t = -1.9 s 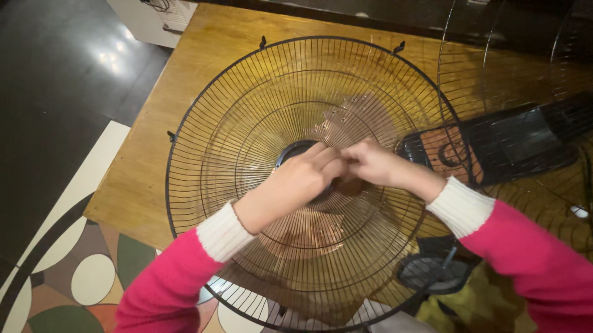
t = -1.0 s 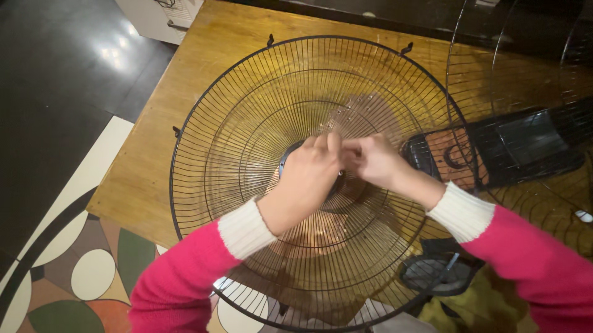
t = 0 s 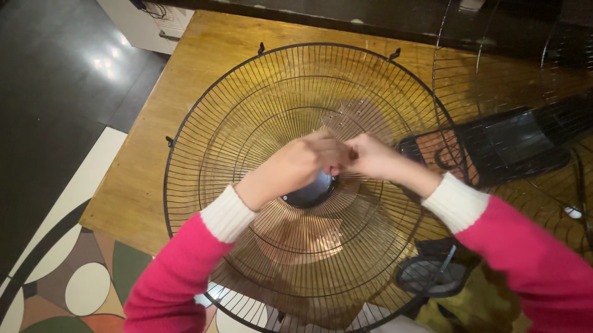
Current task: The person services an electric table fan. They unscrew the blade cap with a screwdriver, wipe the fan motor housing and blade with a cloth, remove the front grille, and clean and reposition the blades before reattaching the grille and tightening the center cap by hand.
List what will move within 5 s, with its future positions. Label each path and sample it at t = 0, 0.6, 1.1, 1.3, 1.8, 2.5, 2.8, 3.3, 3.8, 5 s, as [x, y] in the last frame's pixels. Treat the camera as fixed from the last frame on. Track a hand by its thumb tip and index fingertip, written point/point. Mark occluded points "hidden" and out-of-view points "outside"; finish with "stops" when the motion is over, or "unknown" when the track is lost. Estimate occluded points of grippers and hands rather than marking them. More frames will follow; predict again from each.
small thin screwdriver: [335, 172] [334, 174] [333, 171] [333, 170] [332, 168] hidden hidden hidden [327, 161] hidden
left hand: [334, 169]/[341, 162] [334, 173]/[344, 160] [331, 177]/[340, 166] [333, 175]/[341, 160] [328, 157]/[322, 155] [341, 191]/[333, 184] [339, 143]/[337, 143] [341, 184]/[334, 177] [327, 149]/[321, 149] [368, 159]/[353, 178]
right hand: [333, 171]/[332, 165] [337, 175]/[334, 172] [342, 175]/[342, 170] [341, 170]/[342, 167] [378, 212]/[363, 165] [387, 230]/[362, 183] [385, 227]/[362, 179] [380, 224]/[362, 175] [380, 222]/[363, 174] [380, 219]/[362, 177]

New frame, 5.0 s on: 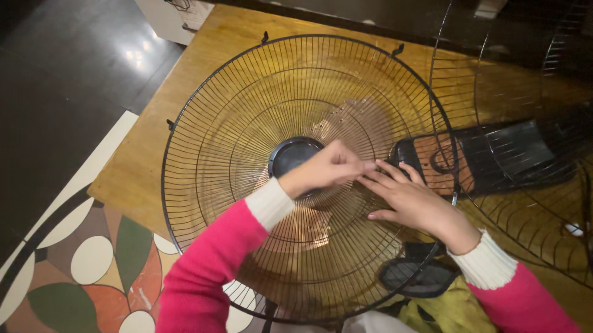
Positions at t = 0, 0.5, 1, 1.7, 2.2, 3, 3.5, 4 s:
left hand: [360, 158]/[344, 176] [323, 133]/[325, 142] [351, 165]/[332, 184] [309, 130]/[319, 134] [358, 157]/[349, 169] [340, 156]/[336, 175] [321, 128]/[326, 141] [334, 132]/[328, 152]

